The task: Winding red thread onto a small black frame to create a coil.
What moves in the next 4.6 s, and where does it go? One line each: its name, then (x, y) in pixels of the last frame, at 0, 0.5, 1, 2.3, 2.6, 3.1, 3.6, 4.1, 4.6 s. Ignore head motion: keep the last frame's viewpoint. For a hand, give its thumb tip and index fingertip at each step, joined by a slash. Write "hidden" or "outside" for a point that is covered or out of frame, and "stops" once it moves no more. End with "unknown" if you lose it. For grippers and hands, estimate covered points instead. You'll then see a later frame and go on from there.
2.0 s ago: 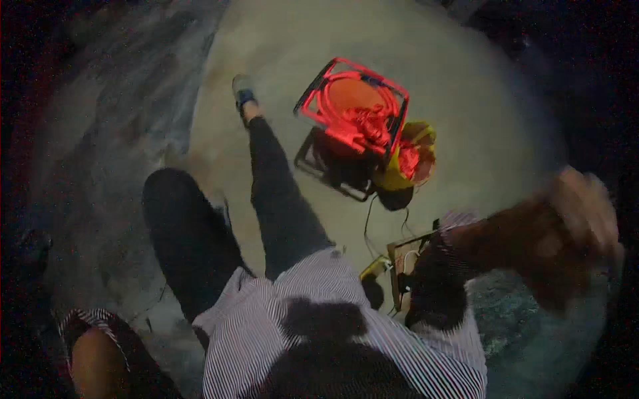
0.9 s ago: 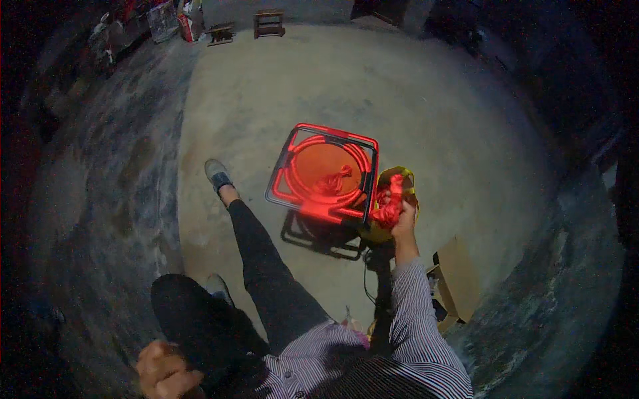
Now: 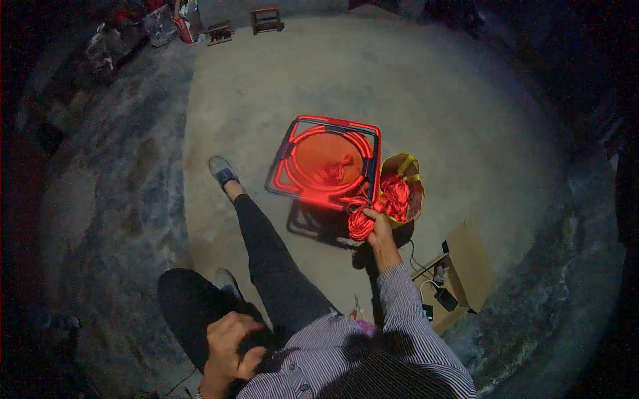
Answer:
black frame with red-wrapped ring: (324, 163) (302, 148) (199, 285) (180, 309) (181, 308) (178, 308) (179, 314) (183, 317) (182, 311)
bundle of red thread: (363, 219) (356, 219) (297, 267) (267, 305) (279, 302) (316, 251) (225, 282) (234, 276) (331, 307)
left hand: (269, 348)/(258, 329) (268, 322)/(259, 310) (275, 307)/(268, 298) (239, 293)/(245, 295) (242, 295)/(245, 295) (218, 291)/(229, 281) (216, 303)/(211, 275) (219, 300)/(240, 290) (245, 297)/(251, 294)
right hand: (366, 209)/(363, 206) (362, 213)/(358, 196) (289, 268)/(289, 252) (252, 305)/(257, 303) (266, 304)/(269, 299) (312, 246)/(311, 222) (237, 279)/(220, 264) (264, 296)/(263, 279) (353, 282)/(345, 272)

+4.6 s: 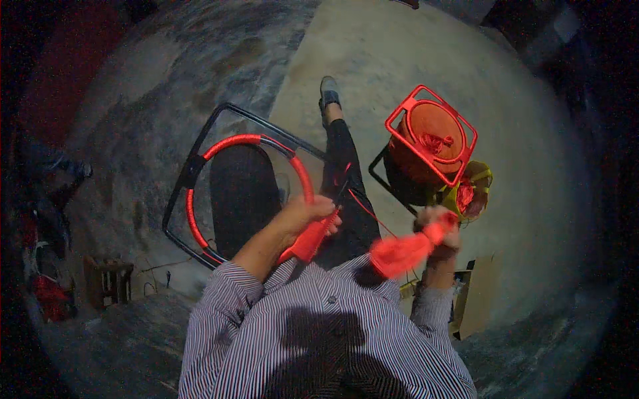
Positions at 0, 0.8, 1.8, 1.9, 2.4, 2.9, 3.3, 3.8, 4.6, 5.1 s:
black frame with red-wrapped ring: (253, 195) (248, 193) (249, 194) (248, 192) (254, 191) (239, 191) (234, 196) (232, 191) (234, 198) (237, 196)
bundle of red thread: (409, 247) (372, 236) (356, 243) (345, 223) (339, 168) (329, 198) (390, 240) (401, 273) (348, 161) (308, 178)
left hand: (332, 206)/(334, 207) (323, 192)/(324, 198) (326, 183)/(330, 189) (326, 183)/(330, 189) (334, 195)/(335, 199) (314, 207)/(319, 205) (306, 199)/(307, 203) (299, 183)/(305, 189) (288, 190)/(283, 165) (286, 192)/(305, 190)
right hand: (442, 231)/(436, 221) (359, 231)/(367, 219) (352, 242)/(342, 219) (341, 224)/(338, 194) (333, 180)/(344, 135) (341, 209)/(349, 196) (402, 230)/(399, 223) (395, 267)/(399, 257) (313, 190)/(300, 167) (325, 208)/(334, 189)

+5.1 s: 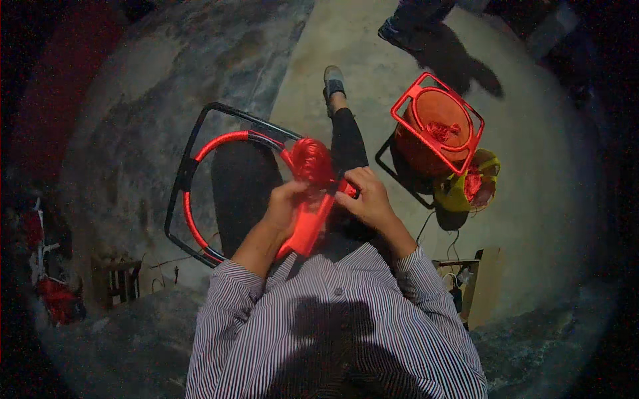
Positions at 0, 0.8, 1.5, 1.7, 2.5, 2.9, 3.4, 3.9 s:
bundle of red thread: (319, 168) (376, 173) (358, 215) (370, 221) (411, 224) (342, 198) (326, 183) (406, 244)
left hand: (299, 183)/(317, 180) (316, 187)/(328, 187) (328, 197)/(329, 197) (326, 193)/(329, 197) (318, 186)/(317, 189) (330, 204)/(329, 208) (334, 207)/(336, 210) (324, 195)/(325, 199)
right hand: (339, 197)/(346, 177) (402, 175)/(401, 159) (351, 205)/(354, 198) (356, 214)/(360, 204) (422, 229)/(414, 209) (340, 199)/(345, 148) (335, 200)/(327, 164) (405, 230)/(400, 222)

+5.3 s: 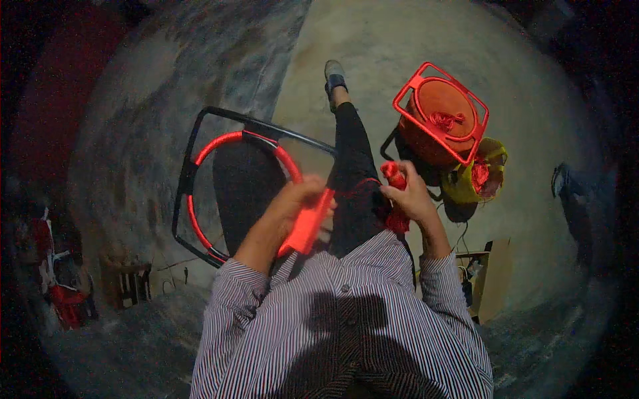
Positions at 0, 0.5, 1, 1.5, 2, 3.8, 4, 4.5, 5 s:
bundle of red thread: (395, 196) (325, 170) (311, 166) (458, 226) (363, 207) (342, 173) (363, 191) (470, 214) (375, 211)
left hand: (321, 185)/(325, 187) (302, 179)/(300, 157) (304, 186)/(326, 179) (322, 190)/(331, 188) (332, 199)/(335, 193) (307, 182)/(310, 168) (316, 184)/(323, 180) (330, 185)/(335, 193) (331, 189)/(337, 195)
right hand: (386, 184)/(393, 176) (337, 173)/(331, 145) (347, 194)/(349, 174) (484, 216)/(477, 196) (357, 206)/(359, 194) (344, 183)/(356, 148) (382, 194)/(394, 168) (497, 198)/(488, 186) (362, 202)/(363, 195)

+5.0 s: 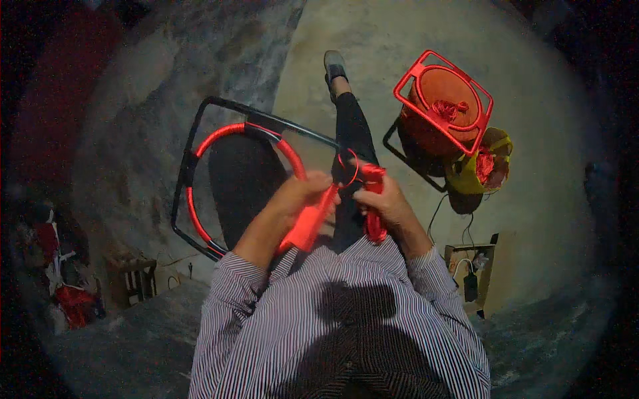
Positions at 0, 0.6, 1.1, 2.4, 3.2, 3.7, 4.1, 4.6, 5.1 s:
bundle of red thread: (373, 201) (400, 235) (351, 152) (320, 165) (377, 200) (398, 239) (420, 210) (330, 192) (365, 162)
left hand: (328, 180)/(336, 186) (322, 175)/(325, 181) (297, 174)/(289, 151) (300, 178)/(322, 171) (329, 192)/(332, 188) (328, 192)/(329, 181) (317, 176)/(330, 176) (319, 189)/(329, 175) (313, 181)/(310, 166)
right hand: (360, 193)/(362, 186) (391, 230)/(397, 225) (348, 166)/(333, 146) (347, 190)/(349, 176) (365, 193)/(364, 176) (388, 237)/(397, 224) (426, 211)/(419, 185) (343, 190)/(345, 149) (384, 163)/(390, 143)

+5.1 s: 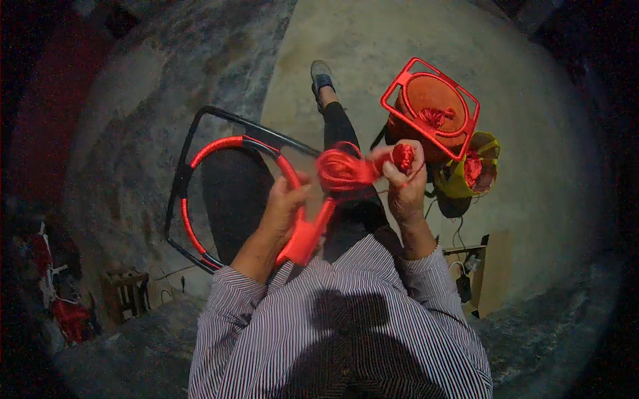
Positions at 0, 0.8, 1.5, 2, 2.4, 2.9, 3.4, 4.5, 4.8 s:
black frame with red-wrapped ring: (246, 195) (242, 190) (245, 196) (245, 198) (242, 196) (243, 194) (244, 193) (347, 161) (343, 187)
bundle of red thread: (361, 167) (415, 259) (359, 163) (312, 172) (380, 186) (418, 205) (376, 223) (533, 285) (533, 276)
left hand: (308, 189)/(304, 175) (319, 190)/(328, 177) (296, 178)/(300, 165) (299, 182)/(316, 178) (304, 187)/(318, 179) (320, 194)/(328, 190) (321, 197)/(326, 185) (369, 149)/(361, 157) (354, 173)/(344, 171)
right hand: (380, 167)/(385, 147) (408, 244)/(406, 244) (369, 177)/(367, 152) (350, 192)/(357, 166) (405, 192)/(403, 173) (412, 193)/(412, 179) (365, 214)/(369, 202) (561, 274)/(559, 270) (561, 269)/(556, 258)

